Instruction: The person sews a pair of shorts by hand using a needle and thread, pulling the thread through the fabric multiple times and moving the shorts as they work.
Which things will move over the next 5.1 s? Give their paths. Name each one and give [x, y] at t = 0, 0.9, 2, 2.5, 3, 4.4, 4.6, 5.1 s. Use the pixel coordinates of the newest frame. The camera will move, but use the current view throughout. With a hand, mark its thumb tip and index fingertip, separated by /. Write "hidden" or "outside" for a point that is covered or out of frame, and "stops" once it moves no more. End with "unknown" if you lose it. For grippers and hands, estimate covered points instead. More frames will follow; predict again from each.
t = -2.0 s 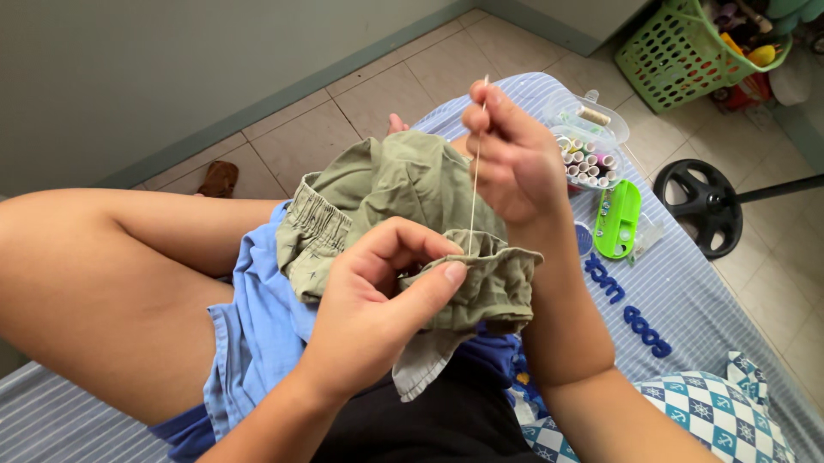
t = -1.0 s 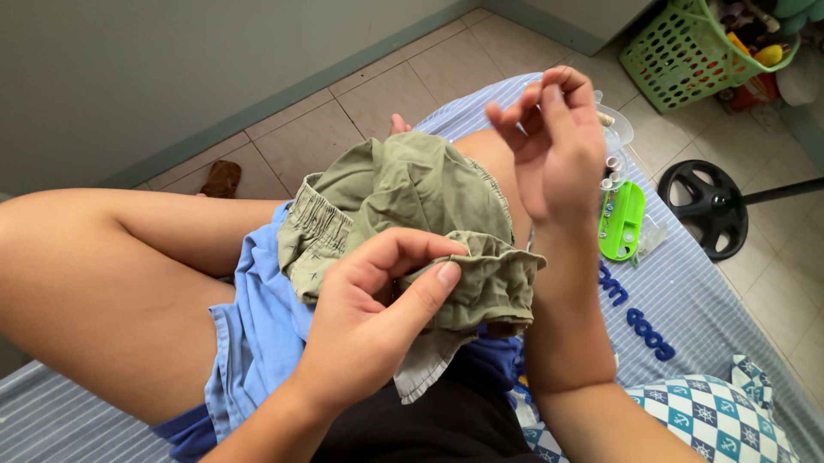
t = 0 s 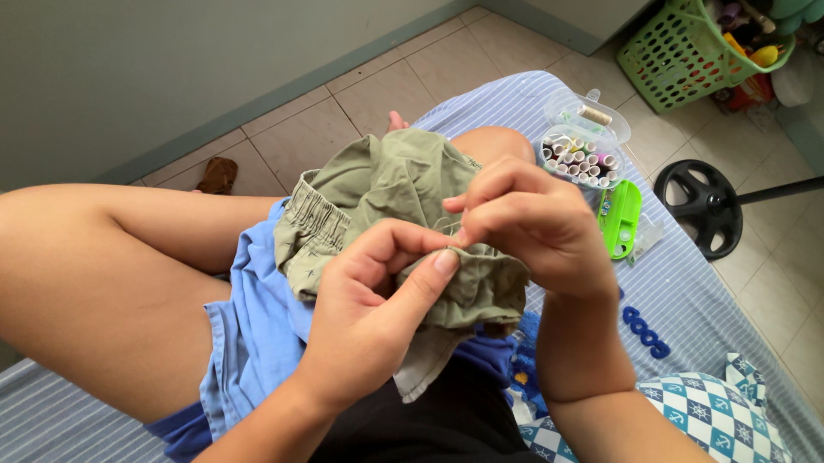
olive green shorts: [406, 208] [405, 198] [429, 218] [434, 220] [416, 197] [410, 207] stops
sewing needle with thread: [455, 239] [447, 216] [747, 201] [774, 211] [475, 253] [455, 227] [467, 230] [454, 225]
left hand: [445, 262]/[454, 255] [439, 236]/[439, 228] [417, 216]/[405, 213] [405, 212]/[387, 207] [452, 248]/[450, 230] [442, 242]/[431, 231] [441, 242]/[429, 231] [433, 236]/[427, 223]
right hand: [466, 238]/[464, 237] [470, 220]/[478, 188] [768, 218]/[738, 209] [802, 222]/[765, 230] [489, 255]/[492, 246] [470, 264]/[471, 230] [477, 242]/[482, 228] [467, 240]/[471, 230]

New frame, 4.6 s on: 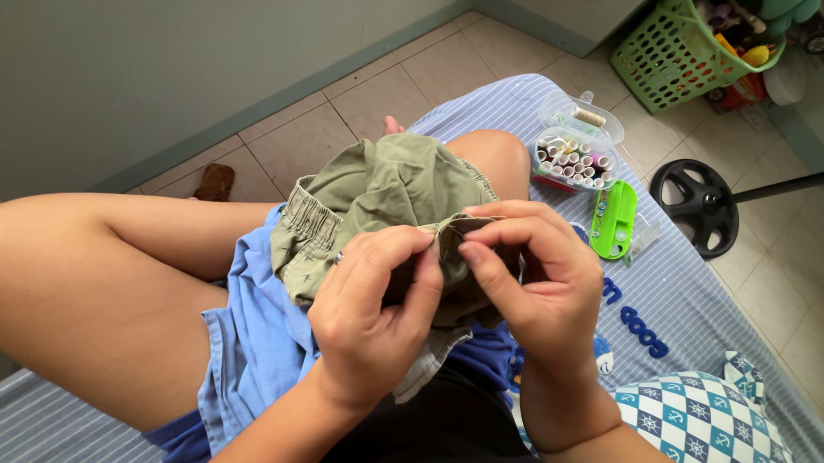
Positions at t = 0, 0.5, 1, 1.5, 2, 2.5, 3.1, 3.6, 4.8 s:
olive green shorts: [402, 212] [399, 211] [400, 207] [405, 204] [411, 212] [408, 203] [423, 203] [427, 182] [423, 161]
sewing needle with thread: [458, 234] [445, 229] [442, 225] [451, 225] [451, 222] [452, 220] [515, 101] [497, 38] [440, 108]
left hand: [432, 246]/[420, 237] [425, 241]/[417, 229] [423, 239]/[419, 229] [429, 239]/[422, 227] [435, 247]/[433, 234] [437, 247]/[440, 238] [436, 248]/[433, 235] [430, 229]/[421, 221] [417, 200]/[412, 190]
right hand: [469, 246]/[474, 232] [459, 244]/[463, 235] [455, 240]/[459, 227] [461, 243]/[471, 226] [492, 242]/[504, 220] [476, 211]/[471, 212] [521, 106]/[505, 109] [505, 44]/[494, 47] [451, 113]/[429, 90]

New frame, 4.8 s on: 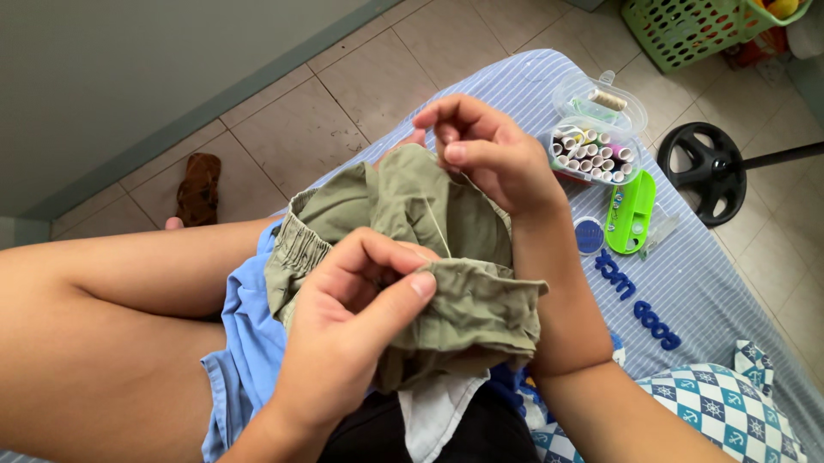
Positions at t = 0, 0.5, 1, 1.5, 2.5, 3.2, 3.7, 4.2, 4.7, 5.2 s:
olive green shorts: [425, 235] [442, 285] [419, 236] [433, 223] [501, 265] [498, 249] [471, 264] [433, 241] [433, 244] [428, 248]
sewing needle with thread: [442, 144] [427, 171] [512, 129] [531, 237] hidden hidden hidden [540, 281] [525, 268] [477, 292]
left hand: [420, 283]/[414, 269] [429, 269]/[425, 255] [443, 278]/[441, 267] [453, 284]/[451, 285] [501, 292]/[495, 284] [425, 297]/[441, 277] [411, 359]/[414, 314] [482, 330]/[464, 320] [471, 328]/[464, 321] [471, 341]/[464, 326]
right hand: [455, 152]/[428, 121] [423, 183]/[411, 150] [516, 141]/[497, 102] [536, 296]/[541, 234] [653, 357]/[671, 329] [644, 286]/[656, 258] [601, 320]/[592, 279] [566, 325]/[557, 292] [561, 274]/[521, 260] [495, 286]/[490, 280]

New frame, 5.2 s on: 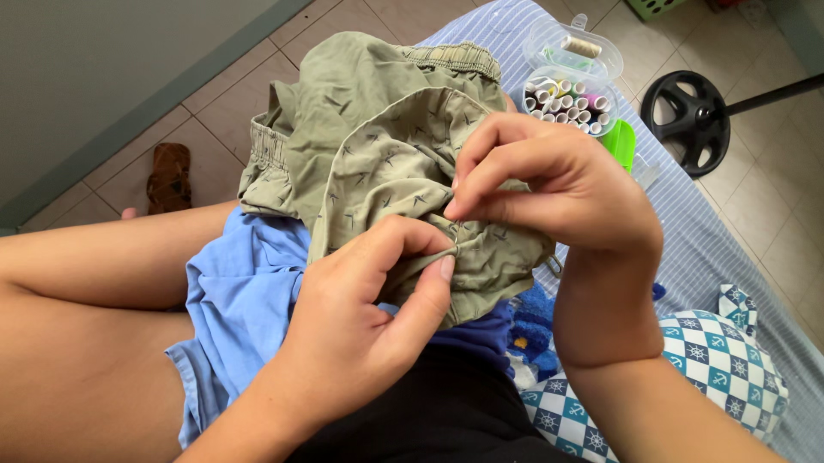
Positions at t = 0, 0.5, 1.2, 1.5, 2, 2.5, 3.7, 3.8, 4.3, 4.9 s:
olive green shorts: [393, 174] [393, 178] [393, 178] [392, 178] [388, 175] [391, 179] [389, 162] [385, 162] [387, 147] [385, 142]
sewing needle with thread: [452, 224] [460, 241] [470, 244] [475, 252] [468, 252] [465, 244] [435, 223] [441, 227] [421, 223] [424, 223]
left hand: [447, 270]/[438, 256] [445, 274]/[441, 258] [447, 280]/[445, 261] [449, 282]/[450, 263] [458, 271]/[446, 263] [456, 265]/[447, 262] [429, 245]/[428, 240] [434, 246]/[431, 244] [418, 234]/[411, 228] [423, 241]/[420, 237]
right hand: [471, 216]/[464, 208] [473, 231]/[474, 227] [481, 223]/[476, 226] [482, 231]/[479, 233] [482, 238]/[480, 242] [479, 235]/[478, 234] [437, 247]/[431, 233] [438, 245]/[439, 236] [431, 232]/[422, 219] [422, 233]/[422, 223]

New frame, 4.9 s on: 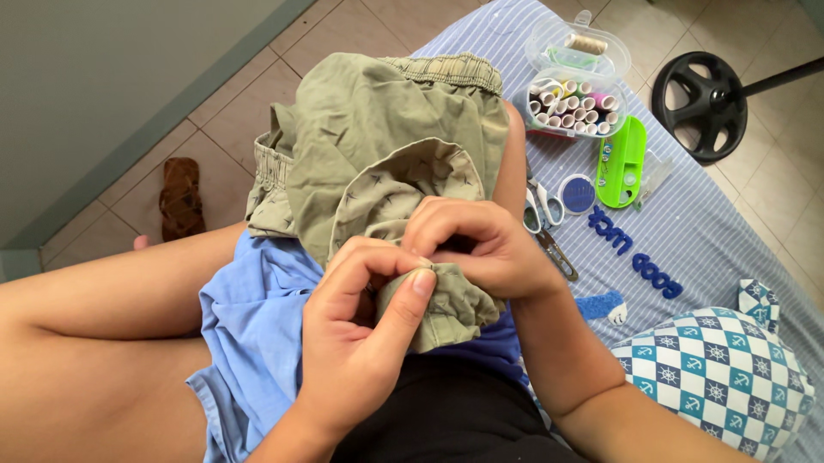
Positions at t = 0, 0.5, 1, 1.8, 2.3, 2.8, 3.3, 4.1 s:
olive green shorts: [384, 186] [384, 189] [379, 193] [390, 199] [390, 207] [384, 238] [386, 238] [388, 230]
sewing needle with thread: [425, 260] [423, 257] [447, 257] [711, 234] [561, 307] [440, 365] [494, 334] [499, 313]
light blue garment: [254, 334] [254, 334] [254, 334] [254, 334] [254, 334] [254, 334] [246, 387] [217, 386]
left hand: [424, 281]/[421, 277] [418, 275]/[414, 274] [419, 261]/[408, 263] [410, 265]/[404, 266] [412, 271]/[403, 274] [247, 317]/[217, 325] [175, 413]/[149, 402] [388, 331]/[398, 296]
right hand: [424, 270]/[423, 260] [435, 262]/[443, 258] [439, 263]/[456, 252] [721, 244]/[708, 238] unknown

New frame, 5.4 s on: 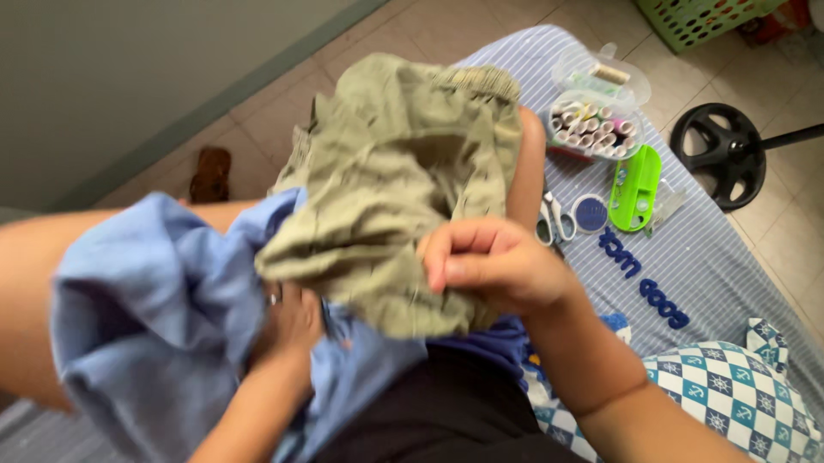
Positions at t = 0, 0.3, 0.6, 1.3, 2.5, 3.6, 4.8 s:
olive green shorts: [399, 193] [397, 199] [403, 182] [396, 186] [389, 174] stops
sewing needle with thread: hidden [423, 304] [450, 283] [458, 273] [430, 263] [437, 267] [433, 252]
light blue garment: [206, 322] [186, 316] stops
left hand: [363, 327]/[309, 244] [307, 313]/[271, 240] [415, 293]/[401, 276] [428, 278]/[415, 264] [428, 282]/[416, 270] [420, 278]/[408, 266] [428, 283]/[426, 257]
right hand: [455, 267]/[446, 279] [447, 289]/[437, 302] [470, 287]/[459, 291] [475, 286]/[487, 265] [445, 265]/[455, 251] [457, 284]/[459, 263] [447, 260]/[447, 256]

